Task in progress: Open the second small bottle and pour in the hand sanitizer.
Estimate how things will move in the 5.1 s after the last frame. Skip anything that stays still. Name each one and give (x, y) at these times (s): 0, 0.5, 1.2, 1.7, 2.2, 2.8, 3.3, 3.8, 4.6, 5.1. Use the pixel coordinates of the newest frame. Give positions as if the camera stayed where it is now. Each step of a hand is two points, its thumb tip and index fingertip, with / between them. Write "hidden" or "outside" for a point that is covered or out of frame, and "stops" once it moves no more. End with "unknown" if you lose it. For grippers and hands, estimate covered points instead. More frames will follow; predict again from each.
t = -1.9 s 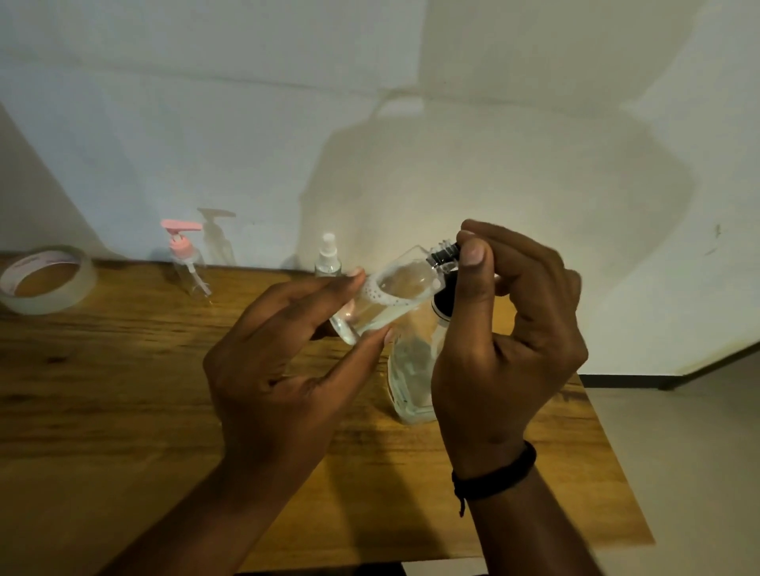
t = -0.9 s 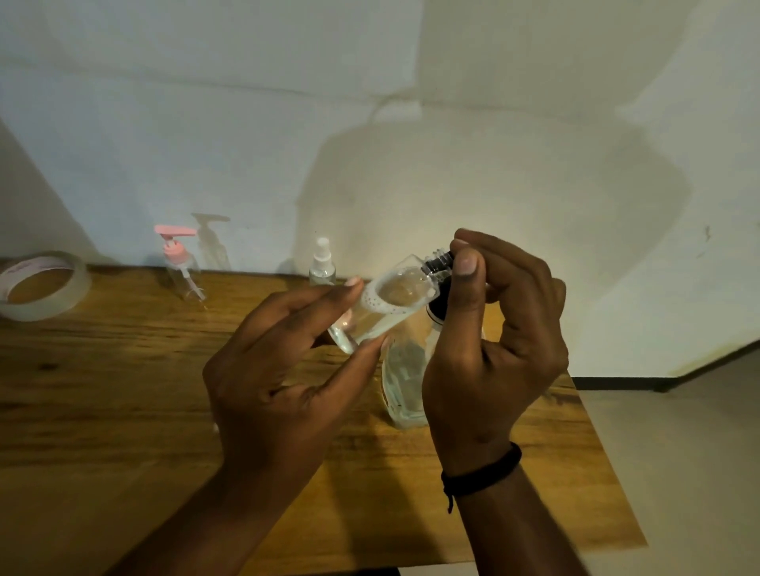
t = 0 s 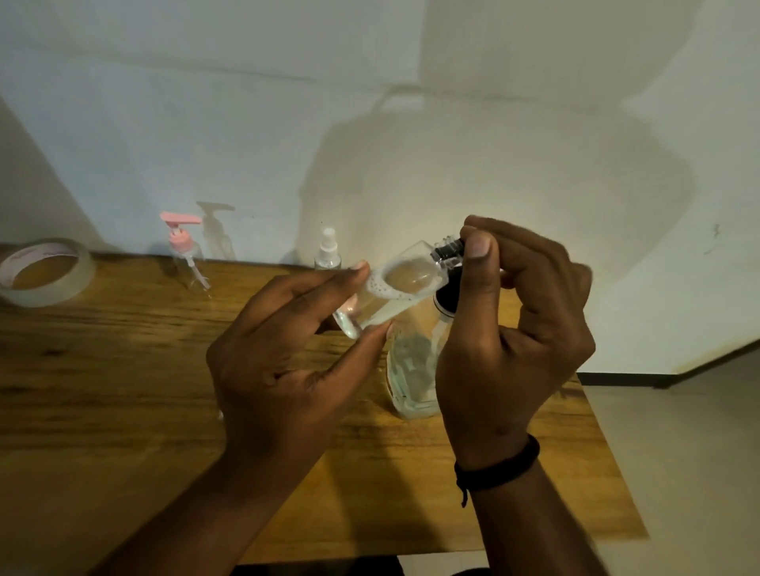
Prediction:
left hand: (381, 314)/(344, 261) (385, 314)/(344, 262) (388, 315)/(348, 262) (392, 313)/(350, 262) stops

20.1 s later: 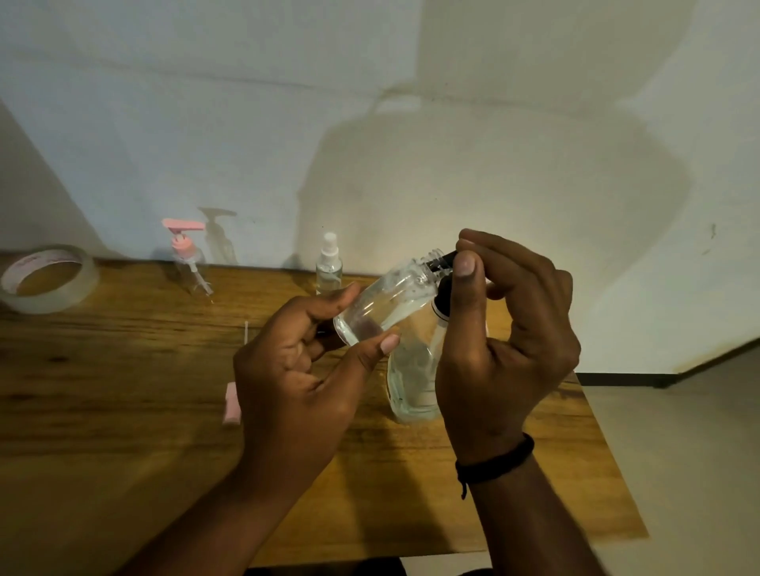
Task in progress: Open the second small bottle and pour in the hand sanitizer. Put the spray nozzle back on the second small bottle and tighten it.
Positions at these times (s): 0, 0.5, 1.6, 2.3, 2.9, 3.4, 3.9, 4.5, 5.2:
small clear plastic bottle: (386, 302) (390, 300) (398, 305) (368, 295) (220, 268) (212, 275) (214, 279) outside hidden
pink spray nozzle with dip tube: (233, 403) (233, 403) (233, 403) (233, 403) (233, 403) (233, 403) (233, 410) (208, 153) hidden
left hand: (387, 338)/(352, 290) (388, 337)/(359, 267) (401, 338)/(372, 272) (374, 335)/(346, 285) (257, 300)/(213, 260) (241, 306)/(206, 265) (244, 310)/(208, 271) (54, 151)/outside unknown
right hand: (476, 258)/(466, 254) (481, 251)/(473, 246) (480, 262)/(470, 258) (495, 234)/(482, 235) (319, 283)/(307, 268) (220, 409)/(210, 380) (233, 403)/(223, 411) (207, 143)/(222, 140) unknown

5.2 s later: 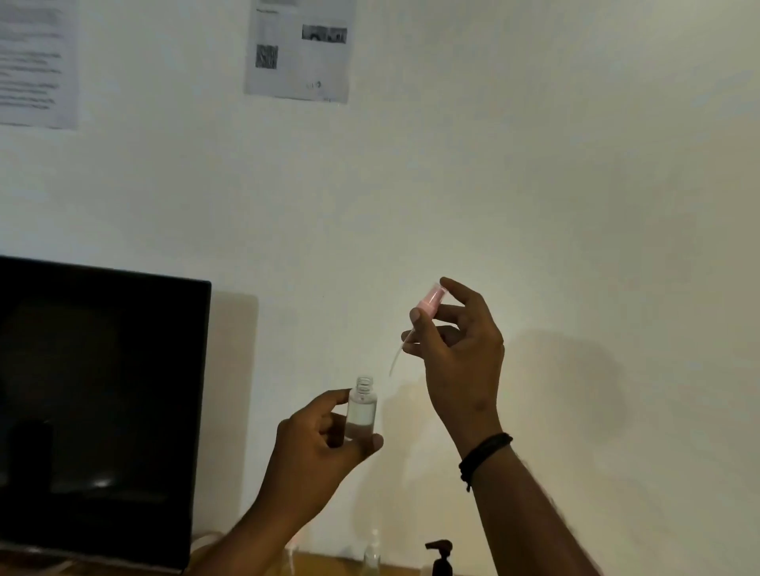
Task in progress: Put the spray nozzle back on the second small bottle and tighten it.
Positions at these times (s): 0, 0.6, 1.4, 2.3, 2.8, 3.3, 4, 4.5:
small clear plastic bottle: (361, 410) (367, 400) (373, 385) (375, 385) (381, 381) (380, 378) (387, 379) (390, 376)
pink spray nozzle with dip tube: (430, 303) (413, 288) (386, 322) (383, 339) (388, 334) (388, 331) (394, 333) (396, 330)
left hand: (382, 442)/(360, 395) (391, 432)/(365, 378) (398, 414)/(376, 364) (399, 409)/(380, 361) (403, 404)/(384, 356) (404, 402)/(384, 354) (412, 397)/(386, 349) (416, 397)/(392, 348)
right hand: (415, 309)/(440, 282) (398, 295)/(424, 265) (372, 330)/(389, 298) (377, 341)/(386, 319) (372, 340)/(391, 311) (376, 337)/(388, 311) (388, 322)/(393, 311) (396, 320)/(397, 309)

